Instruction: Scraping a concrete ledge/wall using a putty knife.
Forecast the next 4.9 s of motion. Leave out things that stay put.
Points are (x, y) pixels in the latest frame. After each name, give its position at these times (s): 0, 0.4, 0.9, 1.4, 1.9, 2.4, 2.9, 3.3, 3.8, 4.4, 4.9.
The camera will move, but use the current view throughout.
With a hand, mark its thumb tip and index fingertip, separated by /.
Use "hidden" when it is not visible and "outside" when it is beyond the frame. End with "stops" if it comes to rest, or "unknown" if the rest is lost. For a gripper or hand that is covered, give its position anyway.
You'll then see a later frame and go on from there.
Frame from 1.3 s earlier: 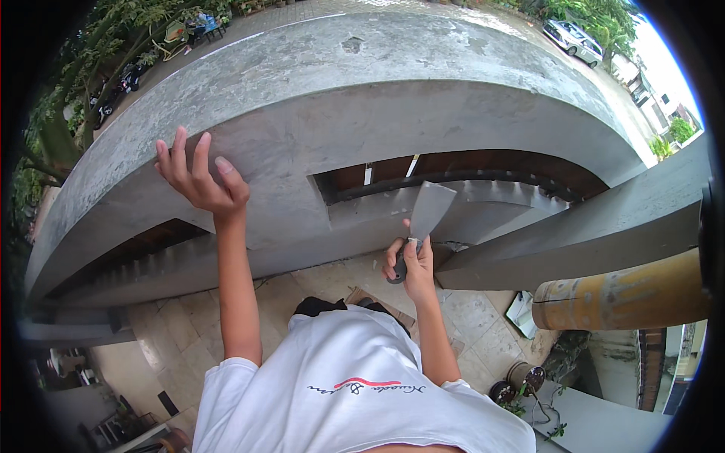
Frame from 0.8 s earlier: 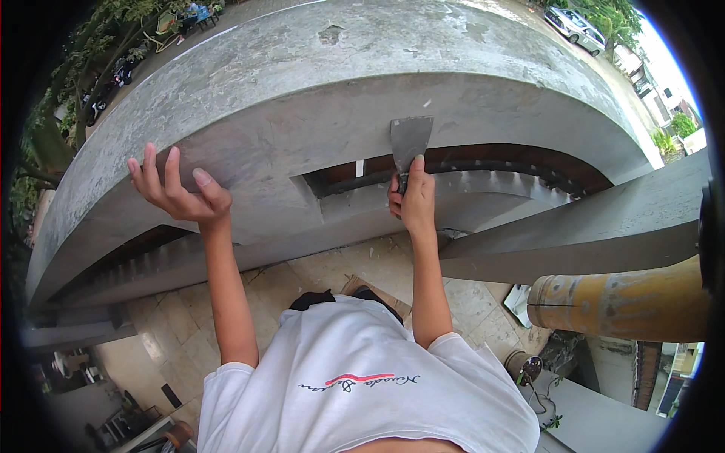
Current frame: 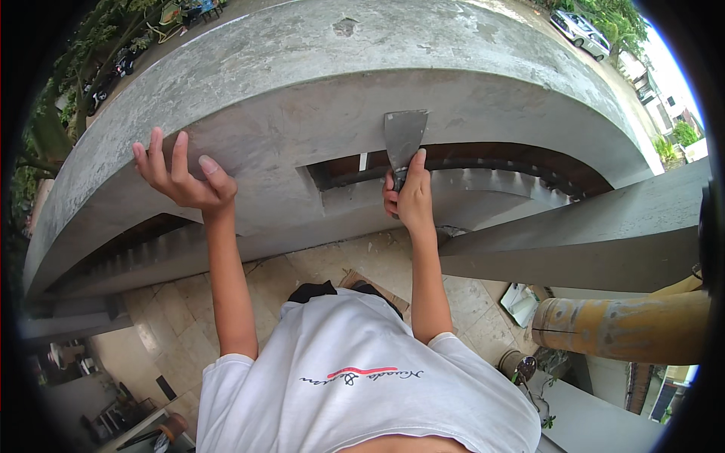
metal putty knife with dark handle: (402, 149) (415, 138) (428, 139) (418, 177) (415, 177) (412, 157) (405, 157) (403, 157) (399, 187) (432, 127) (432, 149)
right hand: (423, 158)/(390, 195) (436, 147)/(401, 185) (454, 143)/(414, 183) (443, 172)/(411, 209) (437, 173)/(408, 207) (432, 163)/(402, 197) (427, 163)/(393, 199) (424, 160)/(389, 198) (421, 178)/(394, 216) (450, 135)/(418, 176) (442, 160)/(418, 195)

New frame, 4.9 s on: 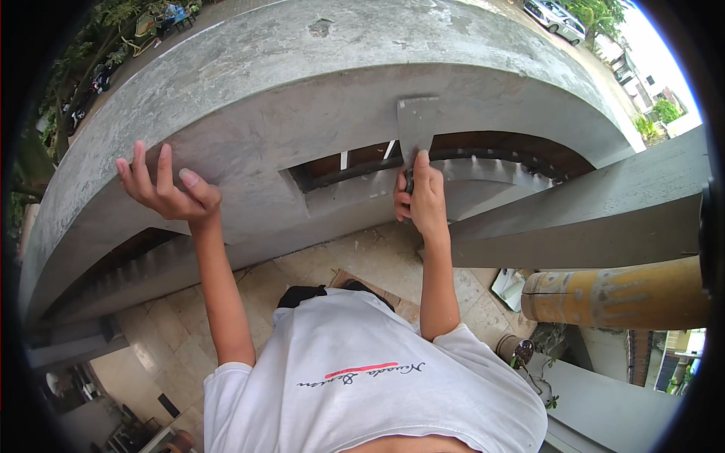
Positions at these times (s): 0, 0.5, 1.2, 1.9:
metal putty knife with dark handle: (415, 143) (423, 177) (419, 147) (418, 125)
right hand: (425, 153)/(402, 189) (427, 174)/(405, 208) (428, 153)/(403, 187) (424, 133)/(401, 172)

